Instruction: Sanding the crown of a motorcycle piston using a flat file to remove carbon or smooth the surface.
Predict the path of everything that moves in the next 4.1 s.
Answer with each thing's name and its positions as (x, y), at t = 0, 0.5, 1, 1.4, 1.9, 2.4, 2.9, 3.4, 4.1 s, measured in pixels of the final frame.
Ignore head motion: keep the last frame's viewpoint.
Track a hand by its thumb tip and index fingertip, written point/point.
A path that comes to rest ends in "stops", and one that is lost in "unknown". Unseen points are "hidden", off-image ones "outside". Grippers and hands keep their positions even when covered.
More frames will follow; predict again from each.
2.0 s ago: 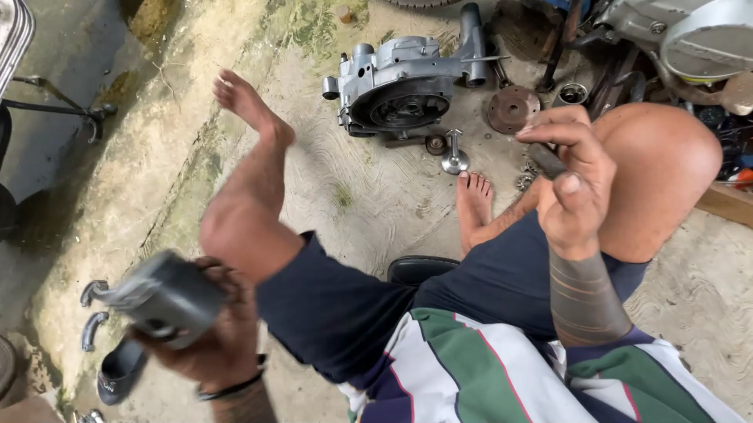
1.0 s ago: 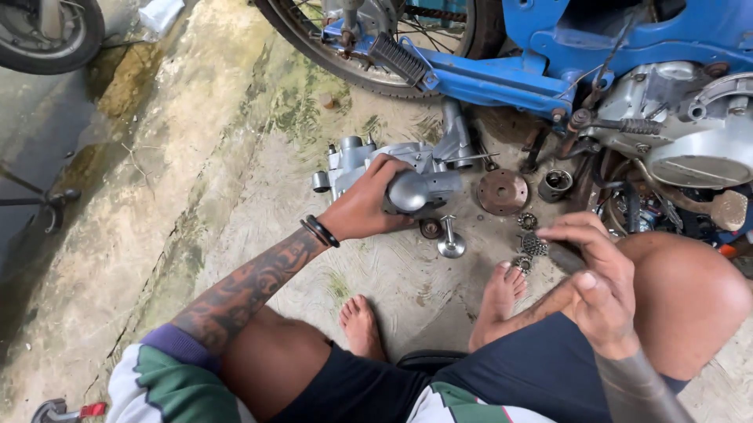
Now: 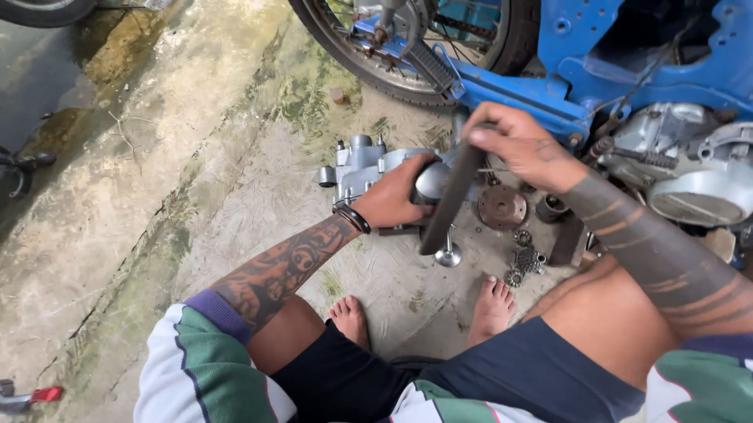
silver motorcycle piston: (433, 182) (432, 181) (426, 182) (422, 178) (417, 183) (420, 180) (430, 189) (421, 182) (419, 181)
long dark flat file: (455, 190) (504, 169) (473, 155) (466, 169) (457, 169) (463, 166) (469, 146) (457, 170) (460, 175)
left hand: (434, 212)/(440, 157) (438, 210)/(438, 154) (430, 212)/(424, 161) (432, 212)/(418, 164) (432, 217)/(420, 170) (431, 212)/(419, 169) (439, 216)/(425, 175) (431, 215)/(421, 177) (427, 208)/(419, 168)
right hand: (469, 133)/(464, 133) (488, 119)/(462, 112) (472, 187)/(462, 158) (454, 140)/(458, 171) (430, 158)/(457, 173) (436, 152)/(460, 174) (443, 125)/(467, 154) (429, 158)/(453, 176) (428, 165)/(454, 177)

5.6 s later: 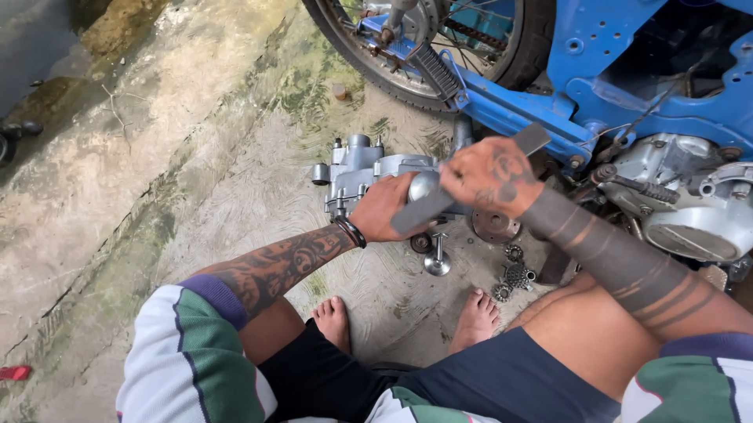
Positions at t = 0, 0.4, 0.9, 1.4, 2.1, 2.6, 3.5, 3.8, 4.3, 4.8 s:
long dark flat file: (469, 179) (480, 165) (470, 186) (476, 172) (477, 171) (466, 192) (481, 170) (482, 168) (466, 191) (481, 170)
right hand: (441, 165)/(469, 188) (456, 143)/(478, 175) (444, 169)/(470, 194) (446, 152)/(472, 176) (457, 145)/(480, 179) (438, 175)/(464, 199) (453, 142)/(480, 179) (457, 139)/(483, 178) (441, 175)/(466, 199) (454, 144)/(478, 179)

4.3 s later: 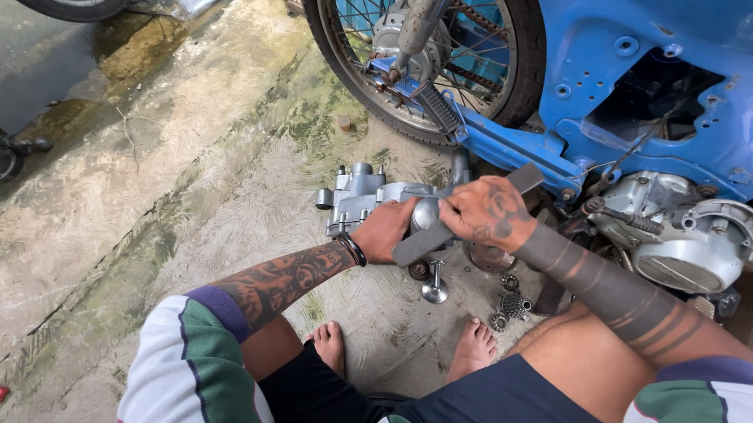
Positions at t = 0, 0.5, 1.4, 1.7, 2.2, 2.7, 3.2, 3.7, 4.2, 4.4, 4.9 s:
long dark flat file: (467, 215) (481, 196) (471, 211) (466, 221) (483, 194) (471, 219) (486, 198) (476, 222) (482, 204) (473, 223) (492, 186)
right hand: (444, 199)/(467, 222) (457, 171)/(478, 204) (444, 192)/(470, 219) (440, 193)/(461, 226) (460, 173)/(485, 205) (443, 201)/(470, 227) (460, 180)/(483, 205) (447, 207)/(471, 230) (458, 183)/(483, 216) (445, 208)/(473, 231) (462, 169)/(472, 166)

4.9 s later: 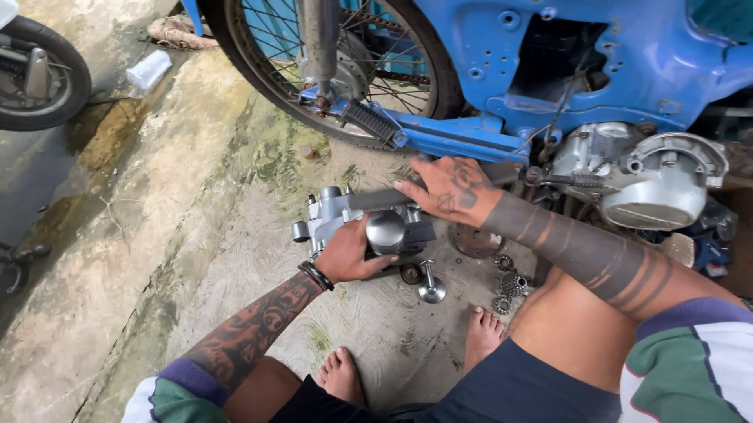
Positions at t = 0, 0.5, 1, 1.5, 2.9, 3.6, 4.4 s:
silver motorcycle piston: (386, 231) (400, 233) (402, 231) (402, 226) (398, 238) (397, 234) (389, 227)
long dark flat file: (435, 188) (395, 124) (376, 27) outside (449, 204) (452, 184) (420, 221)
left hand: (397, 262)/(377, 212) (407, 266)/(392, 219) (407, 260)/(391, 214) (407, 255)/(392, 212) (403, 259)/(401, 220) (401, 261)/(392, 217) (392, 261)/(383, 210)
right hand: (398, 182)/(414, 172) (400, 123)/(363, 90) (375, 22)/outside (380, 7)/outside (438, 228)/(429, 179) (426, 211)/(443, 178) (391, 211)/(427, 226)

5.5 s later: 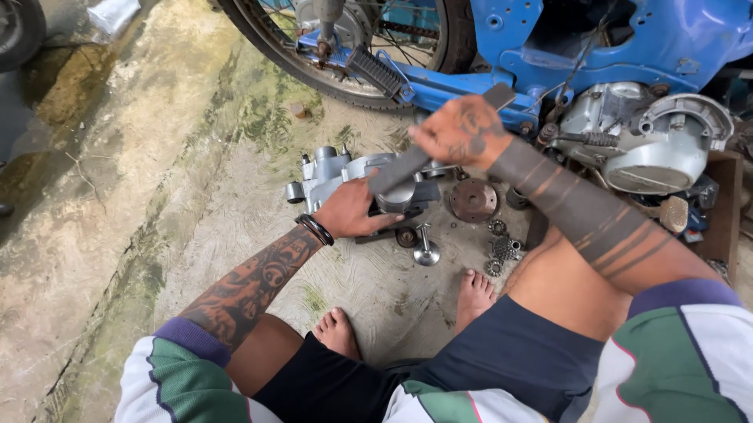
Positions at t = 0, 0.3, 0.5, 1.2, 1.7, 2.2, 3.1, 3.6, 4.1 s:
long dark flat file: (441, 139) (437, 146) (436, 162) (430, 168) (443, 138) (434, 164) (445, 142) (427, 175) (437, 147)
left hand: (403, 222)/(391, 177) (403, 220)/(384, 173) (401, 221)/(384, 180) (399, 224)/(382, 180) (400, 226)/(387, 185) (401, 222)/(381, 180) (402, 228)/(383, 190) (392, 222)/(383, 173) (397, 226)/(388, 172)
right hand: (408, 125)/(442, 150) (409, 140)/(436, 156) (402, 154)/(431, 172) (398, 157)/(433, 176) (414, 120)/(448, 147) (400, 152)/(439, 170) (415, 124)/(451, 152) (401, 162)/(425, 178) (408, 129)/(442, 159)

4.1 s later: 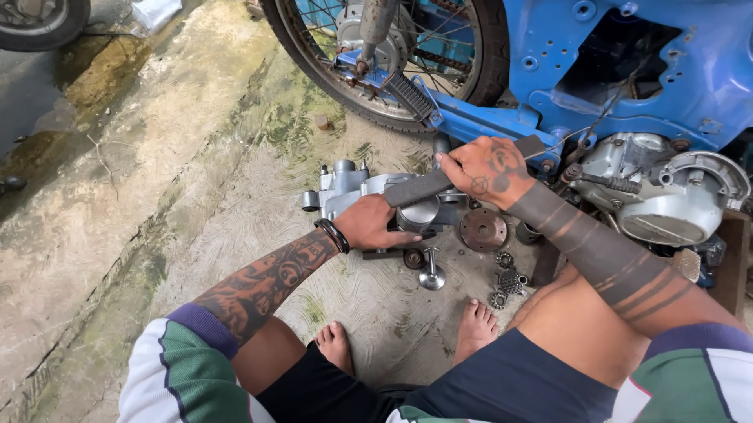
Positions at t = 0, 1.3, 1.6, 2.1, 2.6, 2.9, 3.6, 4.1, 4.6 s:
long dark flat file: (465, 172) (454, 195) (453, 201) (471, 174) (461, 198) (467, 184) (461, 194) (505, 230) (595, 280)
right hand: (440, 151)/(468, 184) (420, 177)/(448, 206) (421, 188)/(454, 212) (439, 155)/(469, 185) (431, 189)/(457, 208) (439, 169)/(466, 195) (438, 175)/(470, 202) (484, 208)/(509, 228) (561, 245)/(593, 276)

